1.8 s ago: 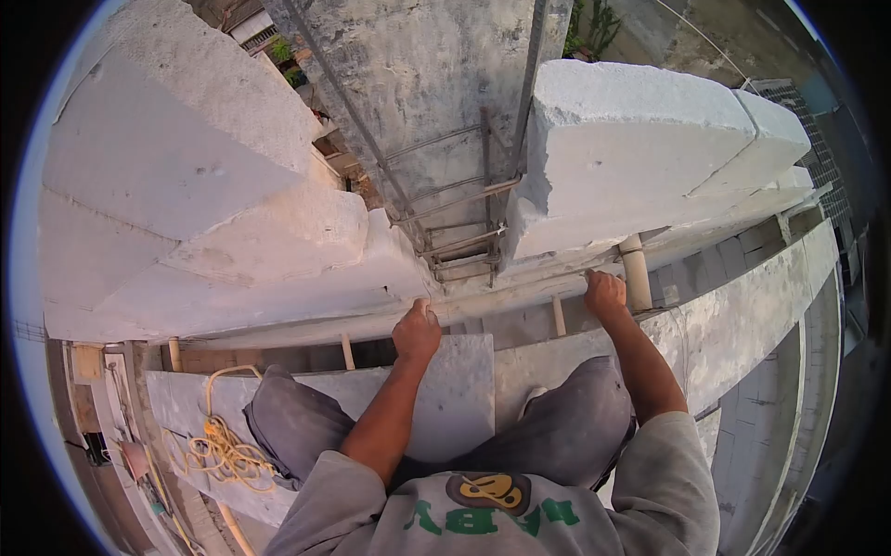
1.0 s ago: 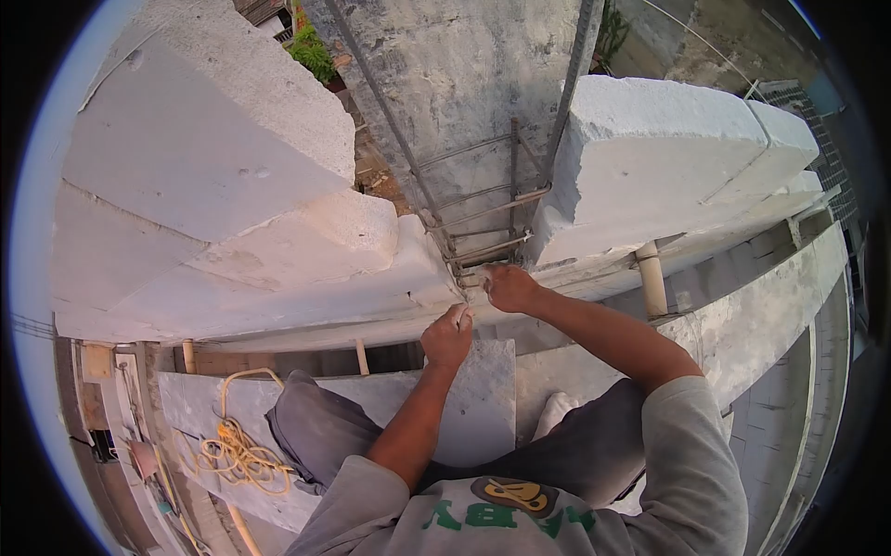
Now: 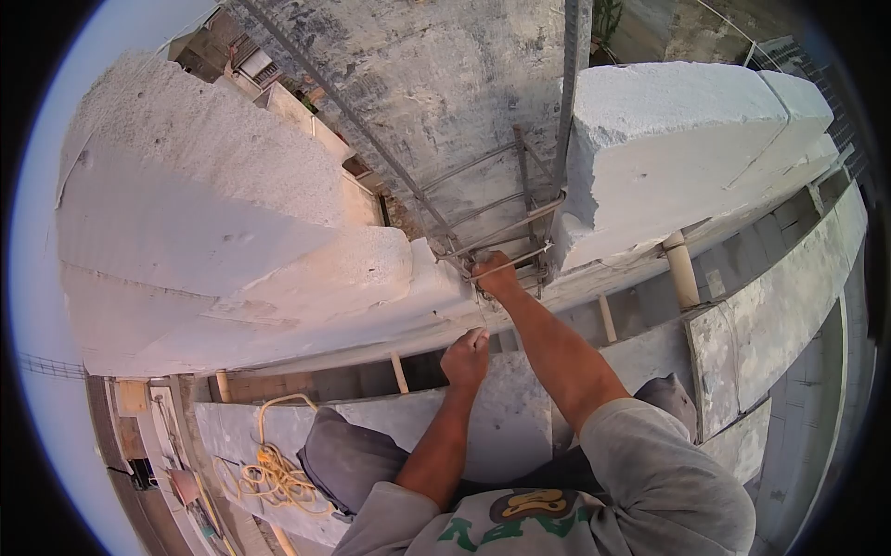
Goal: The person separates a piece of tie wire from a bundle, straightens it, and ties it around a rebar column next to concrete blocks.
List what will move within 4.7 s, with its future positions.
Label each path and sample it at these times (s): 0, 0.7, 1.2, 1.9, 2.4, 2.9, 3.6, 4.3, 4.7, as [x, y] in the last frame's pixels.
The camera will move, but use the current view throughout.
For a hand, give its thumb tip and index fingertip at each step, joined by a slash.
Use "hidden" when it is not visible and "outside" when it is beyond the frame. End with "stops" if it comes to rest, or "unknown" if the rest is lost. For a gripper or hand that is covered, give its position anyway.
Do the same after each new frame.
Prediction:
short thin tie wire: [475, 306] [481, 309] [478, 308] [489, 301] [490, 300] [486, 305] [497, 313] [512, 324] [504, 327]
left hand: [487, 333]/[481, 330] [474, 341]/[470, 338] [461, 338]/[457, 340] [480, 331]/[473, 332] [477, 325]/[475, 334] [475, 333]/[471, 342] [481, 338]/[473, 349] [468, 342]/[466, 350] [454, 339]/[448, 353]
right hand: [471, 273]/[481, 269] [473, 274]/[483, 270] [469, 273]/[476, 274] [472, 278]/[474, 279] [472, 279]/[476, 281] [475, 278]/[478, 277] [623, 266]/[623, 264] [650, 244]/[634, 269] [643, 290]/[638, 324]

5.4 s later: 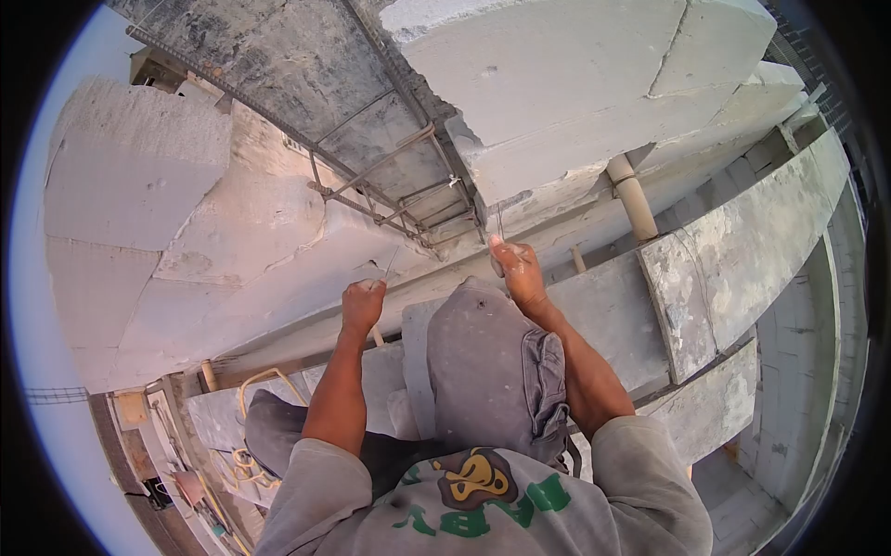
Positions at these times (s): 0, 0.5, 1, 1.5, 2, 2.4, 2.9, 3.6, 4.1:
short thin tie wire: [390, 264] [383, 264] [374, 267] [375, 266] [367, 268] [391, 253] [371, 270] stops
long thin tie wire: [699, 267] [699, 267] [699, 267] [699, 267] [699, 275] [640, 314] [563, 195] [537, 291] [466, 334]
left hand: [385, 287]/[377, 300] [371, 282]/[362, 296] [360, 272]/[351, 280] [356, 275]/[346, 280] [353, 274]/[343, 276] [380, 260]/[374, 268] [575, 259]/[571, 229] [387, 213]/[426, 234] [265, 334]/[318, 334]
right hand: [494, 239]/[501, 271] [606, 180]/[605, 208] [625, 161]/[615, 170] [607, 163]/[597, 175] [679, 268]/[676, 274] [611, 332]/[606, 341] [578, 279]/[588, 282] [697, 329]/[697, 325] [746, 305]/[744, 301]

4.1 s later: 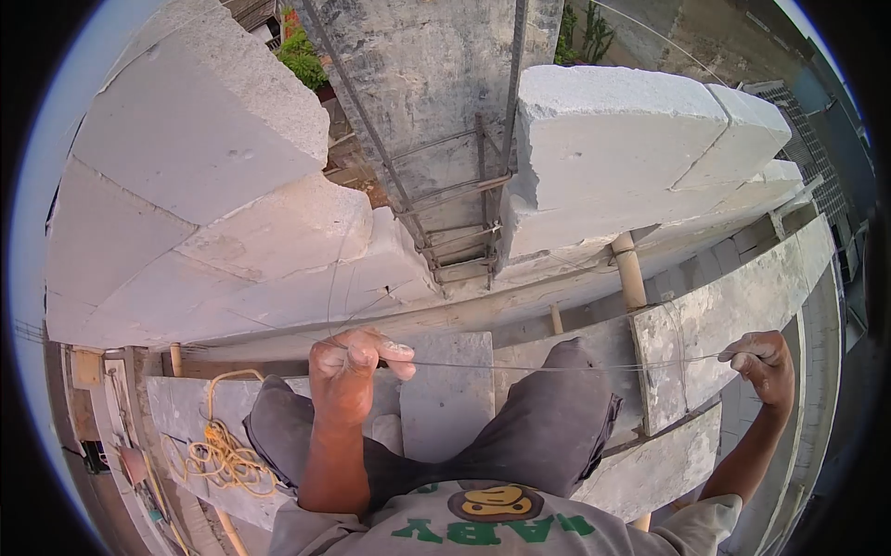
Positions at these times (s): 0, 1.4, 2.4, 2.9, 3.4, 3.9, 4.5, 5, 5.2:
long thin tie wire: [536, 368] [379, 285] [307, 307] [343, 329] [351, 401] [328, 393] [325, 395] [333, 396] [332, 390]
left hand: [354, 347]/[395, 353] [275, 329]/[285, 328] [198, 373]/[208, 355] [194, 369]/[204, 352] [166, 402]/[170, 388] [170, 391]/[165, 385] [144, 411]/[143, 397] [153, 404]/[154, 396] [163, 399]/[163, 390]
right hand: [729, 363]/[726, 361] [463, 262]/[465, 247] [474, 279]/[473, 275] [495, 311]/[488, 297] [510, 363]/[503, 360] [515, 339]/[508, 338] [536, 335]/[528, 337] [549, 338]/[542, 338] [569, 326]/[568, 326]

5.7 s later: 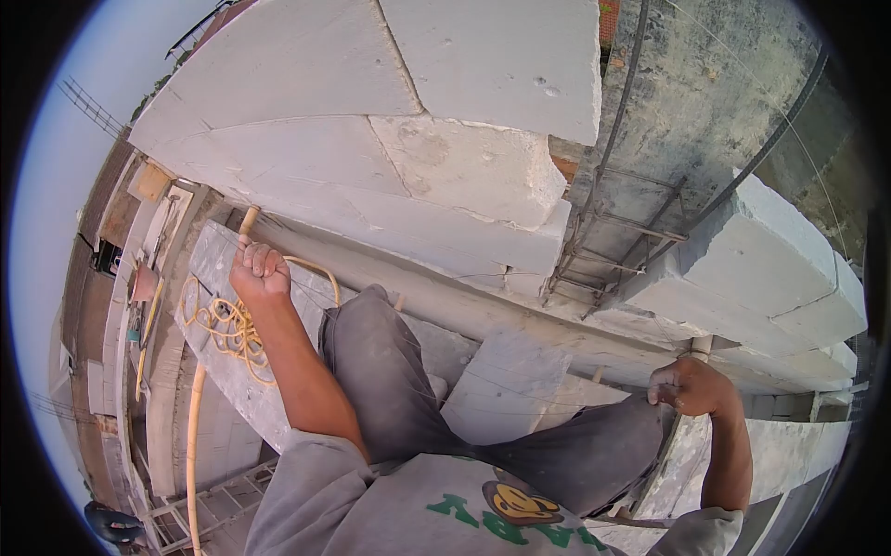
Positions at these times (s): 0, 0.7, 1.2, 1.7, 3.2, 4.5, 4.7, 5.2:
long thin tie wire: [457, 386] [433, 212] [462, 273] [460, 243] [406, 255] [431, 314] [435, 351] [446, 320]
left hand: [241, 241]/[241, 241] [241, 274]/[262, 264] [417, 245]/[416, 258] [419, 260]/[411, 270] [342, 227]/[349, 255] [322, 286]/[319, 292] [324, 285]/[318, 289] [294, 284]/[292, 293]
right hand: [665, 389]/[659, 388] [623, 333]/[629, 332] [522, 285]/[516, 274] [526, 249]/[526, 241] [449, 270]/[458, 272] [578, 346]/[572, 339] [593, 424]/[574, 421] [689, 352]/[679, 370]

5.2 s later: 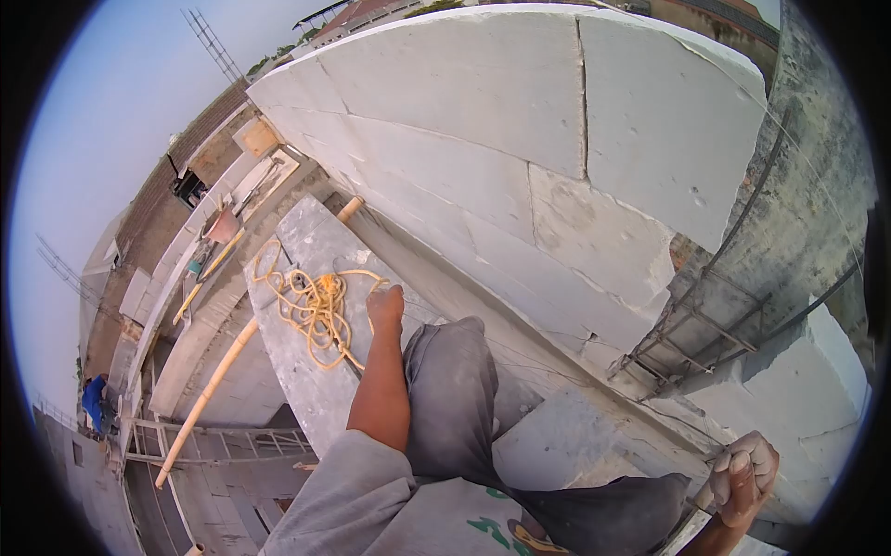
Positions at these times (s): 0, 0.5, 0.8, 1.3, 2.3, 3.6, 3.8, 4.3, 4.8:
long thin tie wire: [548, 370] [528, 431] [543, 408] [556, 393] [525, 414] [531, 407] [512, 434] [529, 403] [537, 328]
left hand: [397, 289]/[390, 295] [383, 274]/[374, 279] [371, 290]/[375, 294] [363, 275]/[373, 280] [332, 237]/[349, 246] [391, 254]/[408, 248] [397, 249]/[415, 243] [373, 236]/[391, 231] [369, 236]/[390, 229]
right hand: [740, 444]/[727, 458] [680, 555]/[668, 547] [700, 500]/[703, 492] [723, 474]/[721, 465] [682, 528]/[677, 522] [616, 480]/[622, 467] [614, 521]/[613, 508] [614, 477]/[613, 475] [666, 400]/[669, 392]

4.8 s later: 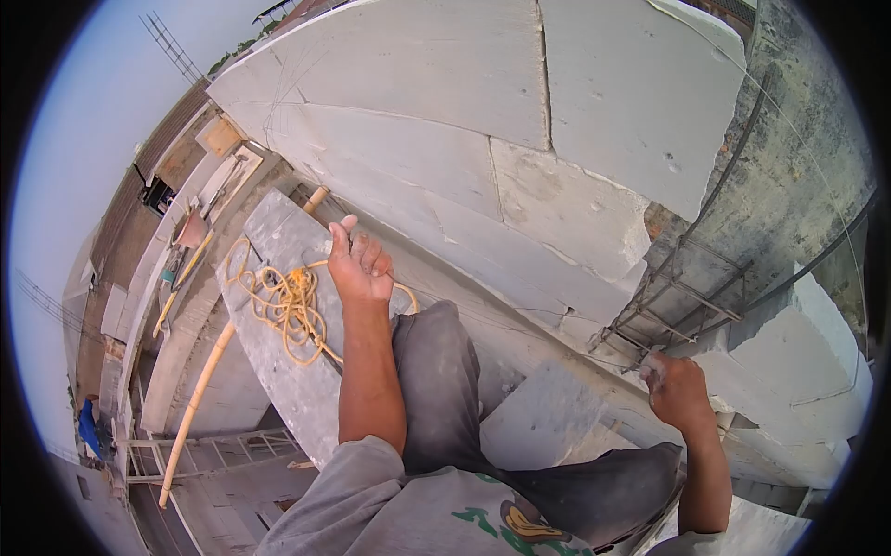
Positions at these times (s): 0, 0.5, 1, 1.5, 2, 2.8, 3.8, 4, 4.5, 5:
long thin tie wire: [510, 309] [515, 363] [488, 420] [504, 418] [537, 421] [593, 393] [560, 386] [603, 370] [782, 401] [839, 407]
left hand: [328, 227]/[350, 217] [279, 231]/[289, 221] [286, 248]/[293, 243] [278, 234]/[282, 229] [284, 237]/[294, 230] [294, 221]/[309, 231] [405, 172]/[424, 192] [512, 225]/[533, 247] [592, 271]/[603, 290] [630, 281]/[631, 280]
right hand: [651, 374]/[653, 365] [726, 457]/[722, 459] [687, 524]/[680, 515] [689, 528]/[684, 522] [695, 514]/[690, 506] [742, 508]/[733, 507] [686, 527]/[703, 491] [643, 473]/[670, 427] [771, 506]/[775, 487] [815, 483]/[819, 471]

